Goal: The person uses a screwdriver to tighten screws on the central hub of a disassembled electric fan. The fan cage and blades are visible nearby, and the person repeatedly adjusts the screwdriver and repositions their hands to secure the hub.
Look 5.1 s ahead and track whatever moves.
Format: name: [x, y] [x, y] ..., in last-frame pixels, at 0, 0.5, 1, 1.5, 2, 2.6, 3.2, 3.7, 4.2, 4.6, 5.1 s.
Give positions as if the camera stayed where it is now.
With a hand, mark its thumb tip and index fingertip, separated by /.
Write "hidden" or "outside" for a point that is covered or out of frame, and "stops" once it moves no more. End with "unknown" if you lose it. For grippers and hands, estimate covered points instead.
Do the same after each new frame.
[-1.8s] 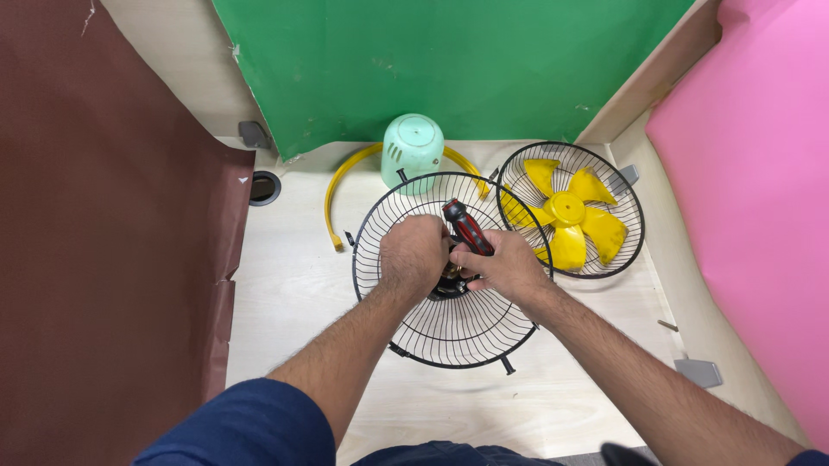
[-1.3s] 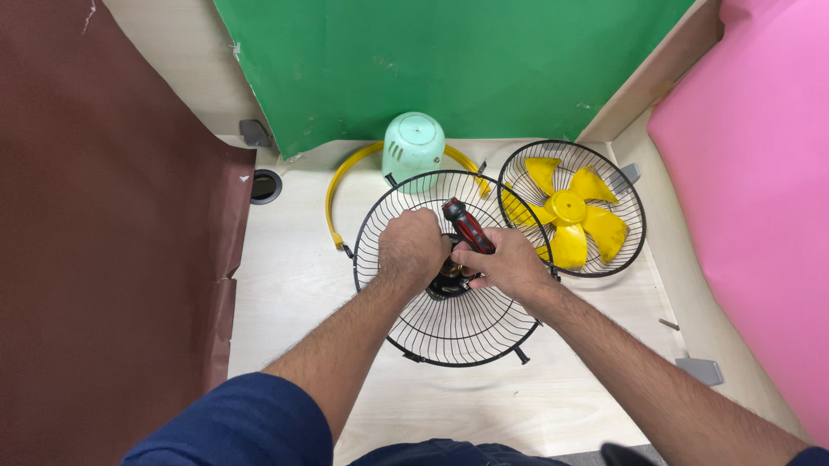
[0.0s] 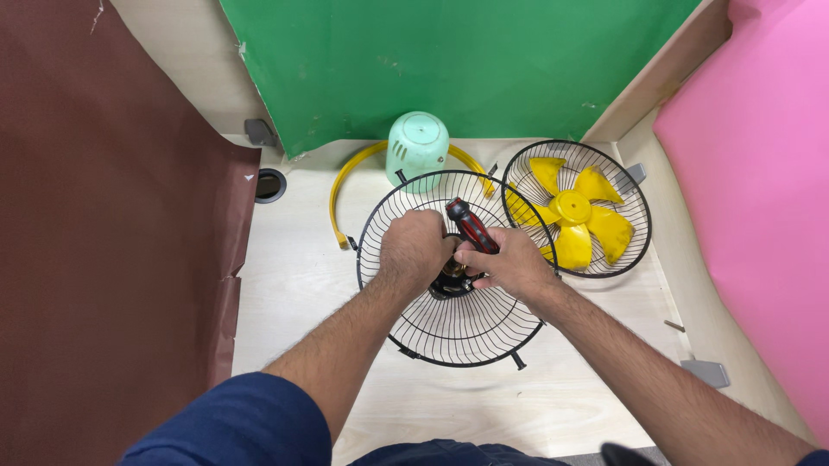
red and black screwdriver: [479, 236] [480, 236] [477, 238] [479, 236] [479, 236] [482, 239] [509, 166] [492, 182] [500, 183] [493, 177] [483, 175]
left hand: [452, 244]/[434, 246] [447, 247]/[440, 244] [446, 247]/[433, 247] [446, 245]/[436, 245] [449, 245]/[436, 246] [450, 249]/[440, 252] [452, 275]/[447, 244] [454, 274]/[446, 245] [457, 288]/[444, 243] stops
right hand: [461, 257]/[467, 261] [462, 257]/[466, 260] [460, 259]/[465, 261] [460, 257]/[465, 260] [462, 258]/[465, 259] [461, 258]/[468, 264] [485, 164]/[498, 156] [477, 181]/[482, 176] [485, 180]/[491, 173] [475, 180]/[481, 170] [463, 201]/[483, 185]

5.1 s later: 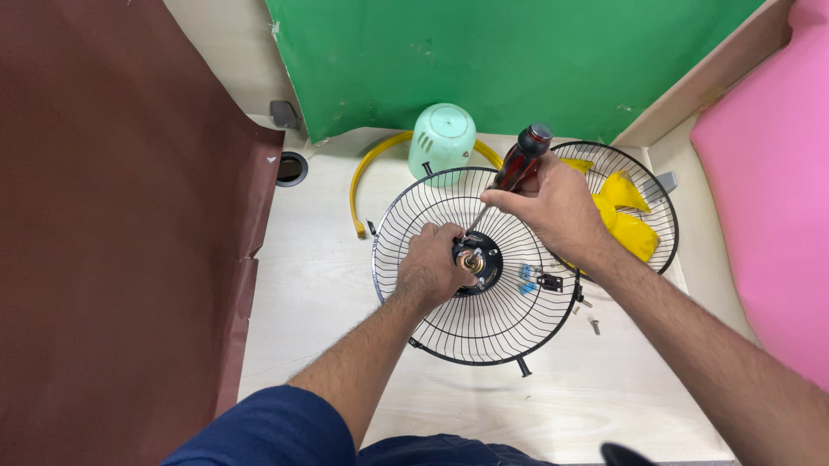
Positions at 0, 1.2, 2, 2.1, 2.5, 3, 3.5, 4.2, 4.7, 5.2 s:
red and black screwdriver: [512, 172] [509, 179] [510, 187] [517, 190] [522, 193] [504, 185] [533, 181] [506, 248] [503, 248] [530, 244]
left hand: [474, 286]/[458, 237] [472, 286]/[467, 238] [469, 285]/[466, 237] [471, 281]/[468, 236] [471, 285]/[468, 236] [471, 283]/[467, 236] [472, 285]/[472, 239] [479, 250]/[464, 243] [479, 248]/[465, 243] [479, 255]/[471, 251]
right hand: [490, 198]/[511, 183] [488, 202]/[488, 191] [493, 210]/[491, 197] [497, 212]/[497, 198] [485, 208]/[508, 214] [481, 210]/[493, 201] [498, 200]/[507, 192] [482, 267]/[483, 262] [483, 268]/[485, 261] [507, 265]/[510, 263]

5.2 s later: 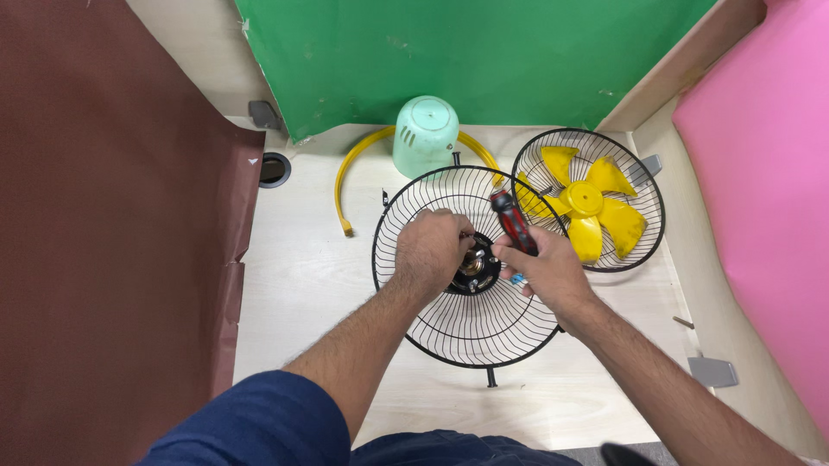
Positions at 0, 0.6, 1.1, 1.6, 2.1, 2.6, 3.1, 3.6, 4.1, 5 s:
red and black screwdriver: [519, 233] [505, 253] stops
right hand: [497, 255]/[501, 253] [486, 276]/[503, 284] stops

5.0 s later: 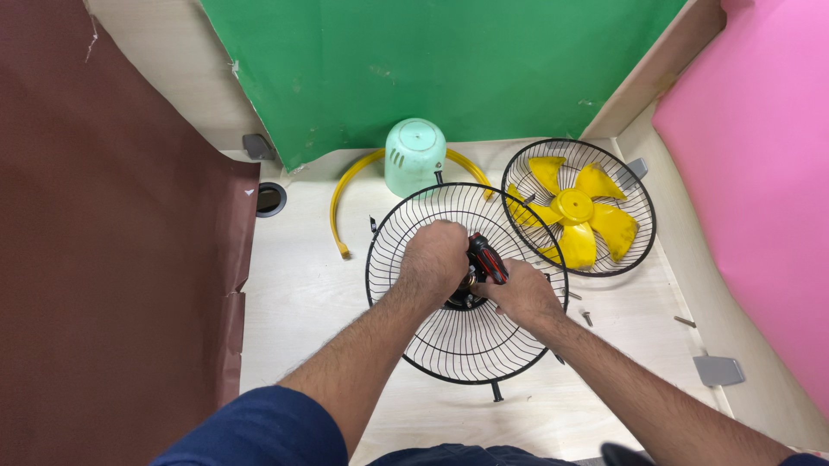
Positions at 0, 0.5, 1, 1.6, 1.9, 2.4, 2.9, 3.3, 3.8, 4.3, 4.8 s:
red and black screwdriver: [494, 267] [492, 268] [493, 266] [497, 247] [491, 240] [487, 236] [484, 244] [484, 244] [484, 244] [484, 246] [502, 231]
left hand: [456, 261]/[450, 257] [454, 266]/[446, 258] [461, 259]/[444, 260] [454, 260]/[450, 252] [458, 265]/[458, 256] [448, 266]/[446, 259] [452, 265]/[440, 258] [458, 265]/[449, 261] [458, 265]/[451, 262] [456, 266]/[446, 259] [471, 259]/[455, 239]
right hand: [478, 291]/[494, 297] [477, 292]/[494, 297] [477, 290]/[496, 296] [472, 260]/[482, 266] [468, 255]/[474, 257] [468, 260]/[478, 262] [464, 267]/[477, 268] [465, 269]/[478, 268] [465, 268]/[477, 268] [465, 269]/[479, 271] [485, 246]/[489, 256]

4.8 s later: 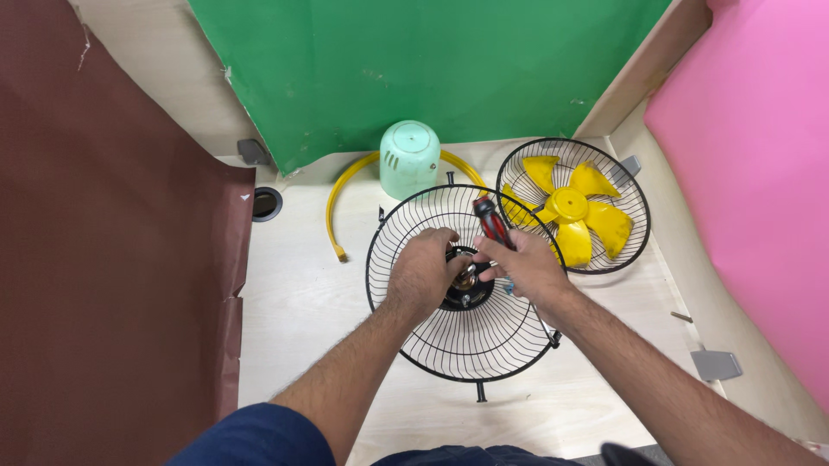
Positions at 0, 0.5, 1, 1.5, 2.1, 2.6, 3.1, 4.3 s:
red and black screwdriver: [497, 232] [507, 235] [500, 233] [479, 241] [474, 243] [477, 248] [479, 246] [492, 225]
left hand: [467, 260]/[451, 240] [466, 287]/[446, 252] [475, 285]/[446, 244] [472, 307]/[445, 248] stops
right hand: [481, 246]/[486, 256] [491, 242]/[497, 253] [476, 251]/[487, 255] [465, 257]/[477, 253] stops

